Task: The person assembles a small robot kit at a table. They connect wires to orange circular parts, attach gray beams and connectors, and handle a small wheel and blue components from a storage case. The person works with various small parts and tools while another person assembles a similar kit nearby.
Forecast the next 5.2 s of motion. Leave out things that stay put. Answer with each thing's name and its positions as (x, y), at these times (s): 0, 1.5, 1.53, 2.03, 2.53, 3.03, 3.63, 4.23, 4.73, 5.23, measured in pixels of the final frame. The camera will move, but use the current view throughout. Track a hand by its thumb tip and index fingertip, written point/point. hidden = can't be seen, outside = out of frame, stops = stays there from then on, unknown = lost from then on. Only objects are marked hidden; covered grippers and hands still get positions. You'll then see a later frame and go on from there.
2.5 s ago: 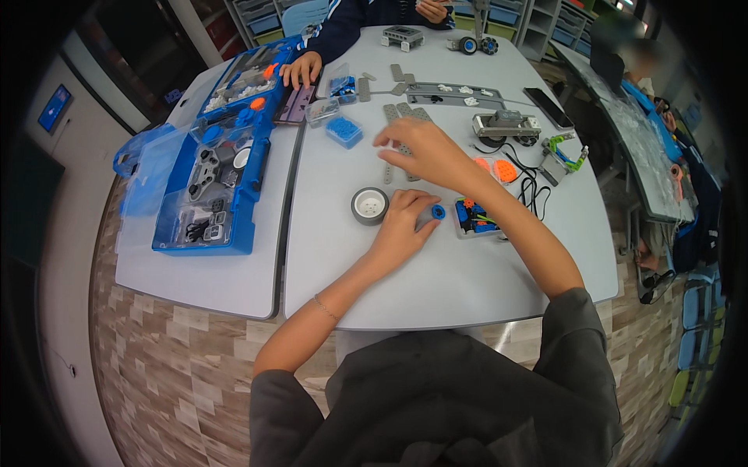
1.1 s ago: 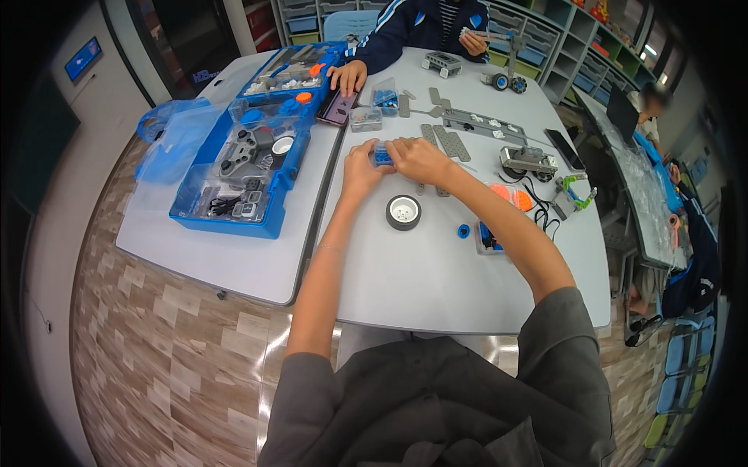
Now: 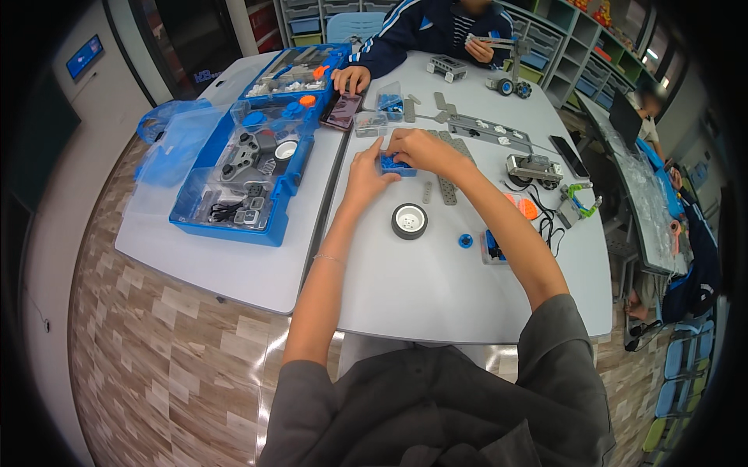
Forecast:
left hand: (398, 181)/(380, 137) (399, 185)/(381, 141) (399, 185)/(380, 141) (397, 181)/(380, 137) (399, 181)/(383, 137) (398, 181)/(380, 137) (399, 181)/(367, 132) (397, 176)/(379, 146) (394, 171)/(389, 155) (387, 165)/(381, 155)
right hand: (398, 161)/(388, 156) (393, 155)/(393, 155) (394, 149)/(395, 152) (392, 159)/(390, 155) (389, 160)/(389, 153) (400, 150)/(399, 147) (404, 147)/(405, 150) (425, 127)/(425, 136) (398, 158)/(409, 156) (395, 161)/(409, 151)

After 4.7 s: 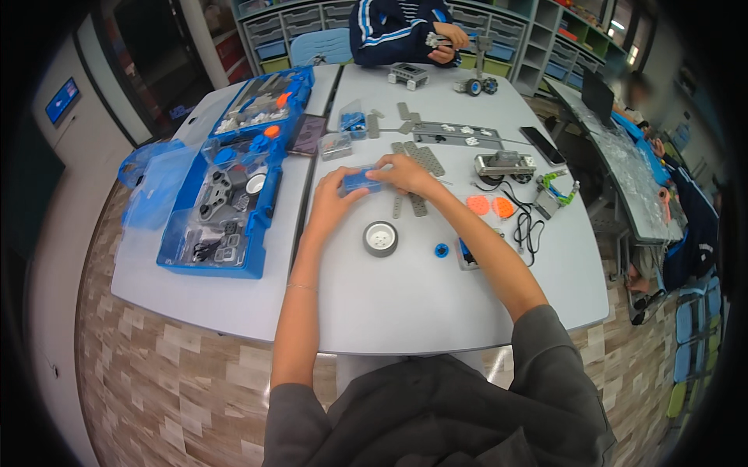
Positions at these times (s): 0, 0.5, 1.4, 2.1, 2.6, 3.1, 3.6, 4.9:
small round blue part: (441, 250) (441, 250) (441, 250) (441, 250) (441, 250) (443, 252) (432, 248) (459, 239)
left hand: (363, 190)/(357, 174) (357, 184)/(350, 175) (352, 184)/(345, 170) (352, 186)/(347, 174) (410, 210)/(408, 188) (444, 270)/(449, 245) (434, 254)/(437, 240) (433, 211)/(426, 193)
right hand: (366, 177)/(377, 172) (363, 179)/(377, 167) (445, 221)/(454, 218) (445, 222)/(454, 219) (446, 223)/(454, 220) (459, 214)/(465, 209) (459, 213)/(463, 213) (475, 191)/(467, 205)

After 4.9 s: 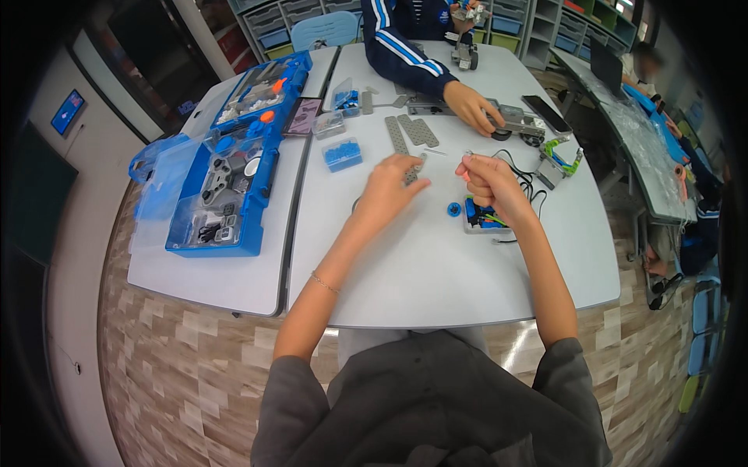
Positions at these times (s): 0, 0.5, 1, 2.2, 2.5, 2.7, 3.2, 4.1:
left hand: (425, 182)/(418, 164) (443, 216)/(421, 220) (438, 225)/(426, 220) (396, 195)/(393, 193) (399, 195)/(397, 188) (400, 199)/(399, 189) (410, 208)/(409, 192) (445, 231)/(443, 226)
right hand: (465, 158)/(459, 174) (397, 275)/(406, 266) (394, 276)/(408, 268) (360, 282)/(370, 278) (363, 282)/(371, 279) (374, 284)/(382, 280) (397, 257)/(413, 251) (474, 170)/(459, 163)

